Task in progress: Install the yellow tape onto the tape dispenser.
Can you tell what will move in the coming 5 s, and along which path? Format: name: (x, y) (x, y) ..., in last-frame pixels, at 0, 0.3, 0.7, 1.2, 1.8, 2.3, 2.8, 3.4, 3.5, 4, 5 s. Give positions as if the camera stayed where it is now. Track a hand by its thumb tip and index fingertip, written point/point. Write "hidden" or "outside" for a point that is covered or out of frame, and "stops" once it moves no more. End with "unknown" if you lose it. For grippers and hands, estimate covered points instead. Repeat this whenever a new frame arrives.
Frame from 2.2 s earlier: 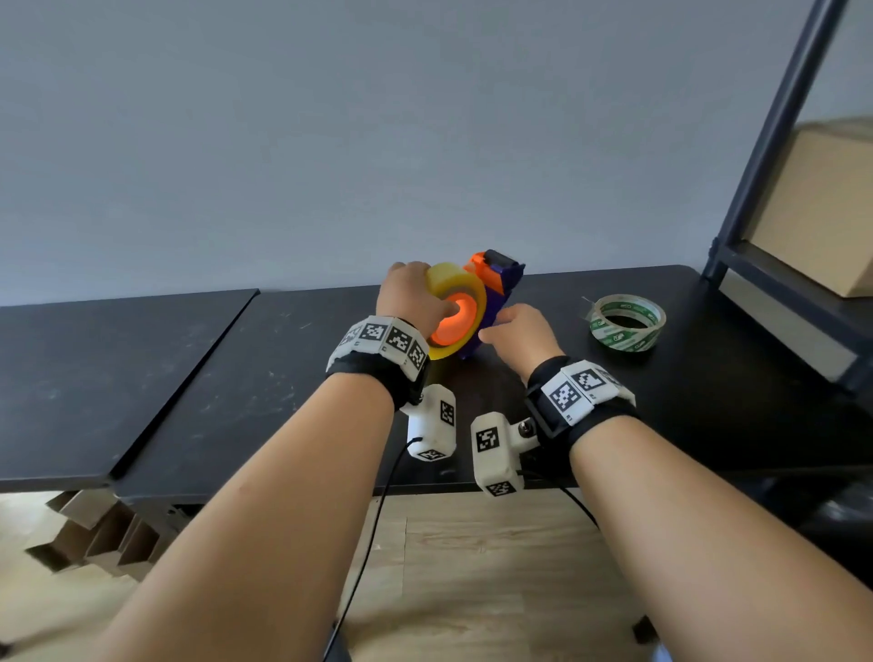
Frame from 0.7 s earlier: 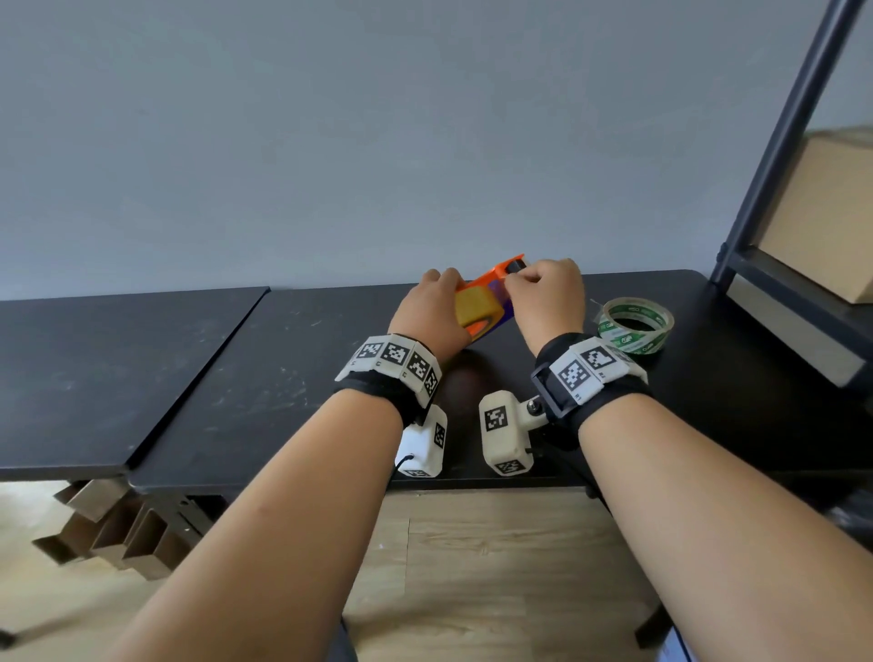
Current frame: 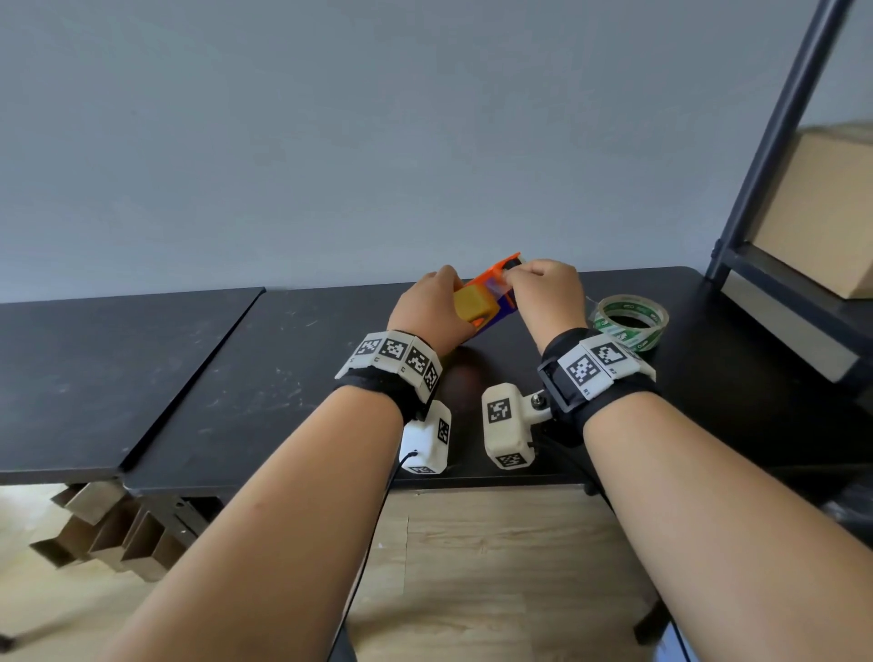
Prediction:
yellow tape roll: (472, 303) (475, 305) (476, 304) (471, 301) (473, 302) (474, 306) (473, 306) (472, 307) (473, 307) (471, 314) (461, 319)
left hand: (480, 318)/(459, 289) (475, 325)/(458, 294) (475, 323)/(461, 293) (473, 320)/(457, 290) (469, 325)/(456, 292) (470, 326)/(457, 294) (478, 323)/(457, 293) (482, 318)/(453, 289) (485, 319)/(454, 290) (480, 318)/(478, 290) (470, 326)/(465, 282)
right hand: (512, 276)/(507, 298) (522, 280)/(531, 299) (524, 259)/(519, 296) (468, 278)/(478, 293) (495, 282)/(486, 298) (516, 275)/(518, 287) (525, 265)/(523, 289) (548, 255)/(546, 262) (552, 257)/(550, 267) (553, 271)/(552, 285) (540, 285)/(539, 288)

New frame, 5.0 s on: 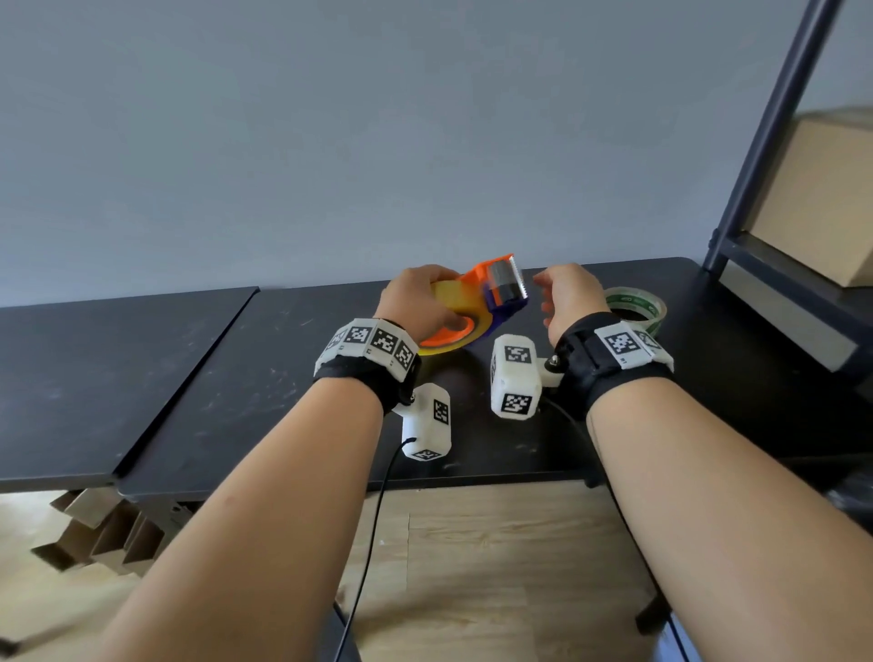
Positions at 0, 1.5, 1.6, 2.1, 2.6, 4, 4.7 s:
orange and blue tape dispenser: (484, 300) (490, 301) (489, 300) (483, 295) (469, 297) (471, 300) (469, 283)
yellow tape roll: (457, 315) (462, 319) (461, 318) (464, 322) (472, 338) (471, 337) (496, 333)
left hand: (466, 322)/(460, 278) (463, 269)/(483, 225) (465, 266)/(485, 227) (471, 238)/(464, 227) (429, 209)/(429, 225) (425, 239)/(433, 246) (396, 225)/(410, 228)
right hand: (536, 280)/(535, 283) (498, 337)/(493, 318) (498, 336)/(494, 318) (482, 311)/(477, 308) (470, 295)/(470, 309) (468, 279)/(474, 298) (466, 292)/(472, 298)

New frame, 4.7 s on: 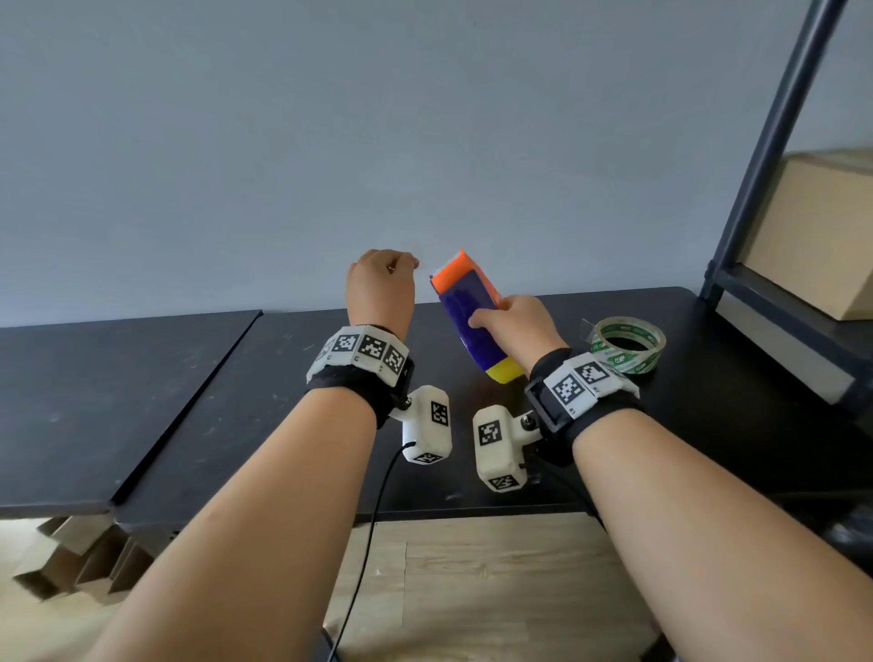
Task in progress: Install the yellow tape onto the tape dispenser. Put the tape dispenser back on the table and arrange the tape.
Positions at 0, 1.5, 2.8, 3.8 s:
orange and blue tape dispenser: (472, 311) (449, 343) (449, 343) (431, 328)
yellow tape roll: (501, 364) (551, 346) (551, 346) (503, 357)
green and white tape roll: (626, 344) (626, 344) (636, 340) (556, 353)
left hand: (402, 256)/(415, 259) (566, 301)/(557, 311) (587, 348)/(599, 352) (483, 354)/(481, 349)
right hand: (470, 322)/(475, 327) (579, 300)/(576, 310) (609, 344)/(638, 345) (545, 356)/(561, 364)

